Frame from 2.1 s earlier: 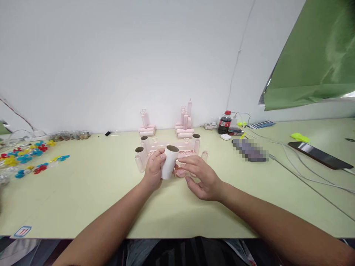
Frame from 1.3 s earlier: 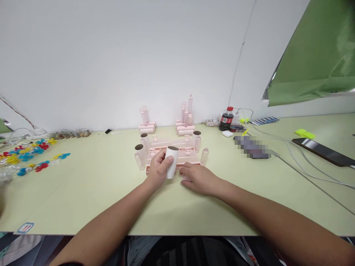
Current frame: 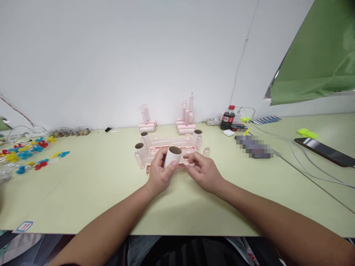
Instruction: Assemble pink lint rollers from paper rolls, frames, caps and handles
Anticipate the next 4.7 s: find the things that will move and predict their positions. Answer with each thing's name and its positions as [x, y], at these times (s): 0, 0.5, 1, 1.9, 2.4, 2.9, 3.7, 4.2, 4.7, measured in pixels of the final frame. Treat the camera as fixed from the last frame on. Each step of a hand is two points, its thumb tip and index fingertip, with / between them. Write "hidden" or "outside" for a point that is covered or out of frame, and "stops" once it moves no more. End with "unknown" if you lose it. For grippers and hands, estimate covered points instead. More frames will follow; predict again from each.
white paper roll: [172, 159] [181, 167] [182, 167] [181, 171] [179, 161] [172, 158] [170, 155] [176, 159] [176, 160]
round pink end cap: [188, 162] [190, 160] [190, 160] [168, 159] hidden hidden hidden hidden hidden
left hand: [176, 161]/[174, 152] [189, 173]/[187, 163] [189, 172]/[186, 162] [176, 158]/[162, 163] [167, 148]/[163, 156] [165, 151]/[166, 152] [163, 148]/[164, 153] [166, 150]/[164, 157] [167, 150]/[165, 156]
right hand: [187, 166]/[191, 166] [193, 167]/[195, 167] [192, 168]/[192, 162] [188, 178]/[181, 172] [189, 180]/[187, 179] [188, 181]/[186, 180] [188, 165]/[187, 159] [189, 165]/[191, 159] [187, 166]/[189, 160]

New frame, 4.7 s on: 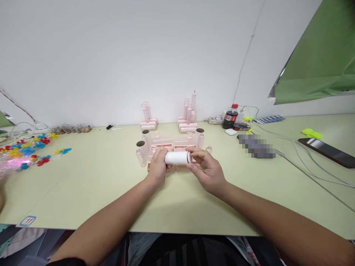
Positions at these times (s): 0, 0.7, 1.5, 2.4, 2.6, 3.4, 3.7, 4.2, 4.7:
white paper roll: [177, 158] [172, 153] [188, 152] [162, 147] [164, 148] [171, 154] [174, 157] [182, 167] [187, 168]
pink roller frame: [184, 167] [184, 167] hidden [184, 165] [186, 176] [194, 188] [191, 180] [195, 176] [199, 174]
round pink end cap: hidden hidden [175, 160] [159, 154] [162, 155] [172, 167] [176, 172] [182, 185] hidden
round pink end cap: [189, 157] [183, 149] [201, 143] hidden hidden hidden hidden hidden hidden
left hand: [168, 148]/[167, 154] [164, 146]/[167, 149] [179, 159]/[182, 140] [153, 149]/[160, 137] [154, 153]/[163, 137] unknown
right hand: [189, 165]/[190, 158] [190, 167]/[194, 146] [192, 164]/[200, 137] [186, 176]/[182, 169] [189, 177]/[187, 174] [184, 175]/[179, 169] [188, 154]/[183, 160] [192, 149]/[186, 157] [197, 149]/[197, 161]

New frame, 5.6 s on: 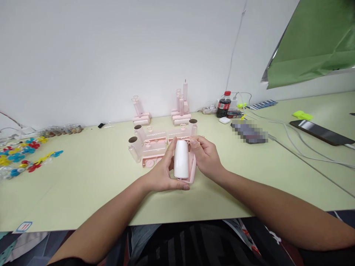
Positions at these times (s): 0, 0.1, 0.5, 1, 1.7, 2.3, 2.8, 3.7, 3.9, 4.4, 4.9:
white paper roll: [181, 160] [181, 160] [179, 156] [178, 157] [176, 160] [175, 157] [174, 155] [162, 148] [162, 149] [166, 153] [167, 155]
pink roller frame: [192, 165] [192, 165] [188, 162] [186, 159] [187, 158] [186, 155] [184, 152] [171, 148] [171, 149] [173, 153] [175, 156]
round pink end cap: hidden hidden hidden [184, 151] [184, 159] [183, 156] [182, 151] hidden hidden hidden hidden
translucent pink handle: [200, 143] [200, 143] [200, 143] [200, 143] [200, 143] [200, 143] [200, 143] [201, 147] [196, 145] [183, 156] [186, 157]
left hand: [190, 189]/[174, 136] [189, 186]/[174, 136] [191, 168]/[186, 147] [176, 170]/[184, 151] [187, 168]/[178, 159] [186, 167]/[175, 157] [184, 161]/[175, 152] [170, 147]/[167, 142] [170, 147]/[167, 143] [172, 152]/[169, 145] [175, 155]/[171, 144]
right hand: [191, 140]/[187, 146] [191, 140]/[186, 146] [189, 141]/[185, 143] [182, 147]/[185, 154] [183, 159]/[189, 157] [182, 158]/[187, 156] [180, 157]/[175, 148] [200, 147]/[203, 148] [196, 149]/[196, 150] [183, 163]/[184, 160] [184, 160]/[182, 159]

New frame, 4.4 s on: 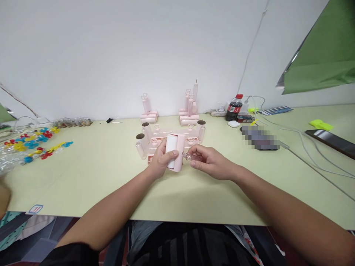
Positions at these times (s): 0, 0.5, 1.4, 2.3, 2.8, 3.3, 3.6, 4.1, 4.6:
white paper roll: [172, 151] [173, 154] [171, 152] [163, 147] [165, 148] [167, 150] [167, 150] [167, 150] [184, 133]
pink roller frame: [180, 153] [181, 156] [180, 152] [171, 146] [173, 148] [175, 150] [175, 150] [175, 150] [195, 138]
translucent pink handle: [192, 156] [194, 157] [197, 151] [192, 143] [195, 148] [195, 150] [195, 150] [195, 149] [209, 146]
left hand: [178, 151]/[176, 144] [181, 155]/[177, 144] [180, 151]/[174, 143] [171, 145]/[169, 140] [175, 147]/[173, 140] [179, 148]/[173, 142] [179, 148]/[175, 143] [179, 147]/[174, 142] [166, 125]/[182, 137]
right hand: [190, 163]/[191, 160] [191, 160]/[187, 159] [208, 134]/[203, 133] [210, 133]/[214, 134] [205, 142]/[196, 142] [205, 150]/[200, 147] [207, 147]/[201, 145] [208, 143]/[200, 139] [209, 146]/[204, 151]

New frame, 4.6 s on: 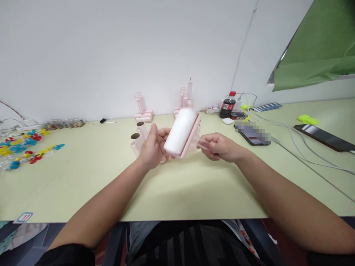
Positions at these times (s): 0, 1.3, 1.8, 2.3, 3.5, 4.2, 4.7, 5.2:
white paper roll: [180, 132] [168, 144] [168, 145] [158, 127] hidden hidden hidden hidden
pink roller frame: [191, 136] [177, 146] [176, 147] [169, 127] [167, 109] stops
translucent pink handle: [204, 144] [189, 152] [187, 151] [186, 136] [165, 97] stops
translucent pink roller cover: hidden [158, 135] [167, 144] [159, 125] [167, 112] stops
white paper roll: [196, 128] [196, 128] [196, 128] [196, 128] [196, 128] [196, 128] [196, 128] [197, 119]
left hand: [161, 124]/[178, 136] [156, 140]/[151, 132] [166, 150]/[163, 135] [153, 139]/[144, 124] [180, 161]/[183, 161] [181, 162]/[184, 164] [183, 166]/[186, 169] [183, 164]/[184, 167]
right hand: [204, 143]/[199, 149] [189, 154]/[193, 160] [188, 154]/[192, 160] [198, 139]/[193, 135] [161, 92]/[163, 94] [166, 100]/[167, 98] [189, 124]/[188, 115] [196, 115]/[192, 104]

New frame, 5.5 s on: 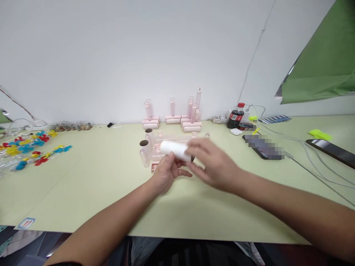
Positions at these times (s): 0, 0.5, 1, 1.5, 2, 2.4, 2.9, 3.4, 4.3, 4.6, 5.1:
white paper roll: [176, 151] [173, 156] [181, 161] [187, 168] [187, 168] [187, 168] [187, 168] [186, 169] [186, 169] [186, 168] [184, 165]
round pink end cap: hidden hidden hidden hidden hidden hidden hidden [198, 155] [193, 163] [192, 162] [190, 159]
left hand: [176, 151]/[184, 150] [182, 157]/[176, 156] [191, 168]/[185, 162] [194, 179]/[189, 169] [193, 179]/[189, 168] [193, 179]/[190, 166] [192, 179]/[189, 166] [193, 181]/[189, 168] [191, 179]/[188, 168] [192, 179]/[187, 169] [191, 174]/[185, 166]
right hand: [190, 162]/[180, 152] [181, 170]/[180, 158] [190, 169]/[188, 166] [188, 170]/[185, 165] [191, 169]/[191, 168] [192, 170]/[191, 164] [194, 161]/[188, 158] [199, 154]/[199, 156] [198, 169]/[194, 166] [196, 169]/[193, 166] [204, 167]/[209, 150]

